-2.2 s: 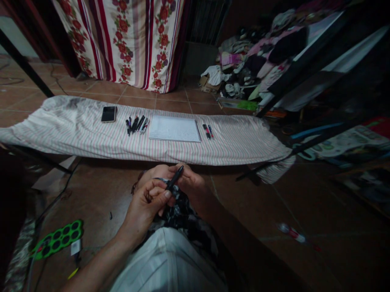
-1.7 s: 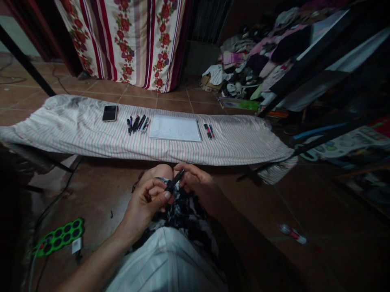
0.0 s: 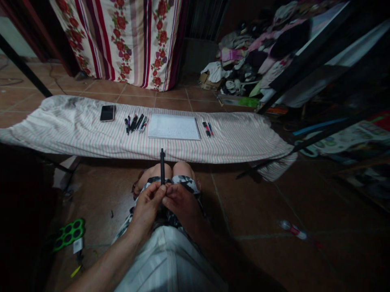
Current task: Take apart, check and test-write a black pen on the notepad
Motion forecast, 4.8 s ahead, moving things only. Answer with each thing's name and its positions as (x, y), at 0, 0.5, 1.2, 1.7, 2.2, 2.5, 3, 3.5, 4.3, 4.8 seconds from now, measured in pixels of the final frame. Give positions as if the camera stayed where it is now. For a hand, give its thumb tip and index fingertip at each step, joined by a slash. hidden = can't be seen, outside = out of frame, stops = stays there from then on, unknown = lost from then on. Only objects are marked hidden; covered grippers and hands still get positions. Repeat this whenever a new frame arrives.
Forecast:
black pen: (163, 170) (174, 178) (173, 176) stops
left hand: (169, 184)/(172, 185) (176, 196)/(176, 210) (175, 195)/(173, 206) (176, 195)/(174, 207) (176, 197)/(174, 209) (176, 195)/(174, 209) (174, 195)/(173, 208) stops
right hand: (164, 198)/(168, 195) (174, 183)/(167, 179) (172, 182)/(171, 177) (172, 184)/(169, 176) (173, 185)/(170, 176) (176, 179)/(168, 168) (177, 176)/(167, 169) (176, 177)/(168, 169) (169, 186)/(169, 173) (173, 182)/(169, 170)

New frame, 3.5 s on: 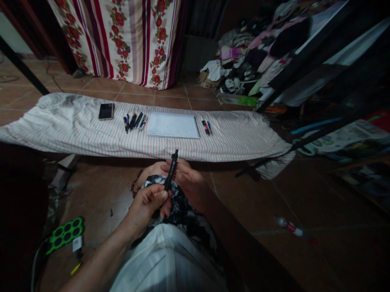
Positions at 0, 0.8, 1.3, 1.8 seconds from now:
right hand: (174, 174)/(166, 167) (167, 183)/(167, 170) (171, 180)/(167, 168) (168, 184)/(165, 170)

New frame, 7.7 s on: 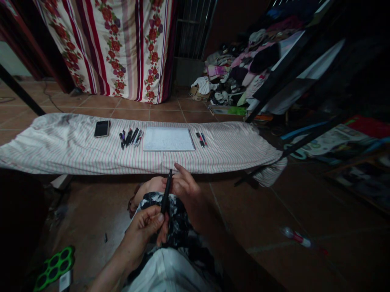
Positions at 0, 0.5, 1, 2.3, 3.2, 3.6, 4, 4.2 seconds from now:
black pen: (166, 192) (168, 194) (171, 205) (157, 200) (147, 203) stops
left hand: (169, 212)/(167, 226) (169, 215)/(166, 233) (171, 228)/(171, 246) (146, 204)/(144, 198) (137, 195)/(139, 190) (138, 195)/(141, 192) stops
right hand: (173, 185)/(171, 167) (172, 185)/(170, 168) (170, 189)/(167, 176) (184, 190)/(179, 190) (178, 216)/(170, 205) (177, 218)/(168, 208) (173, 223)/(168, 212) (173, 223)/(168, 213)

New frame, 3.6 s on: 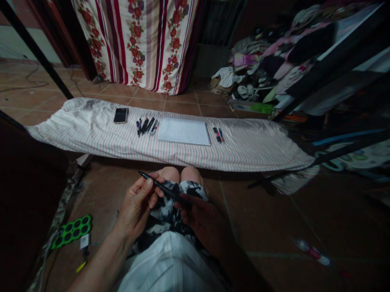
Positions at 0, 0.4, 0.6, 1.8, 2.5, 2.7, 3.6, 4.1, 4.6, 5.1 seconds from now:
black pen: (163, 189) (162, 189) (163, 189) (177, 124) (176, 123) (178, 123) (179, 127) stops
black pen barrel: hidden hidden hidden (193, 133) (196, 127) (195, 127) (197, 125) (196, 128) stops
left hand: (155, 179)/(158, 177) (156, 178)/(159, 177) (156, 179)/(159, 178) (180, 122)/(180, 123) (177, 120)/(177, 122) (181, 120)/(180, 124) (182, 125)/(181, 127) stops
right hand: (192, 206)/(183, 196) (188, 210)/(182, 199) (188, 210)/(182, 201) (199, 134)/(198, 136) (200, 128)/(199, 127) (199, 127)/(197, 124) (199, 125)/(197, 122) (199, 127)/(197, 125) stops

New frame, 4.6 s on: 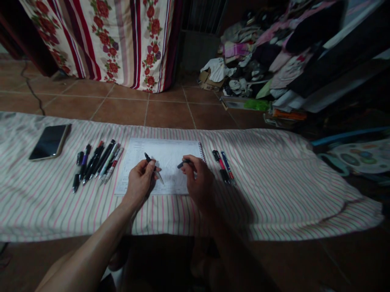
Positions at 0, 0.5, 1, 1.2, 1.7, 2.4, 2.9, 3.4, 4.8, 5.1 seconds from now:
black pen barrel: (183, 164) (179, 166) (182, 169) (180, 170) (178, 169) (183, 164) (192, 158) (180, 166) stops
left hand: (156, 161)/(157, 163) (156, 162)/(156, 163) (148, 158)/(149, 160) (147, 158)/(149, 160) (147, 160)/(149, 160) stops
right hand: (186, 165)/(180, 159) (183, 166)/(178, 159) (188, 161)/(192, 158) (185, 161)/(186, 159) (181, 163)/(186, 157) (190, 157)/(194, 156) (195, 158)/(201, 153) (183, 164)/(183, 159) (180, 168)/(177, 161) (181, 164)/(184, 156)

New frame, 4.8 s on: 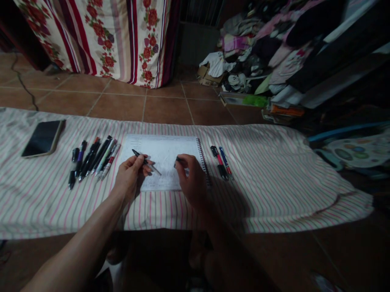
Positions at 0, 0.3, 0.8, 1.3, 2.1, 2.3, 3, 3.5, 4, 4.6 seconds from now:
black pen: (144, 161) (143, 161) (140, 159) (142, 160) (143, 158) (142, 158) (167, 162) (168, 162) (167, 160) (166, 160)
black pen barrel: (177, 161) (176, 163) (179, 170) (178, 169) (176, 173) stops
left hand: (146, 157)/(148, 158) (145, 157)/(147, 158) (135, 156)/(142, 155) (137, 156)/(145, 155) (141, 153)/(147, 156) (145, 153)/(150, 157) (165, 164)/(163, 168) (168, 168)/(165, 172) (167, 167)/(163, 172) (162, 167)/(162, 164)
right hand: (178, 164)/(175, 157) (179, 160)/(182, 152) (182, 160)/(182, 158) (182, 161)/(181, 154) (177, 157)/(174, 157) (174, 156)/(170, 158) (169, 155)/(170, 163) (170, 154)/(169, 159) stops

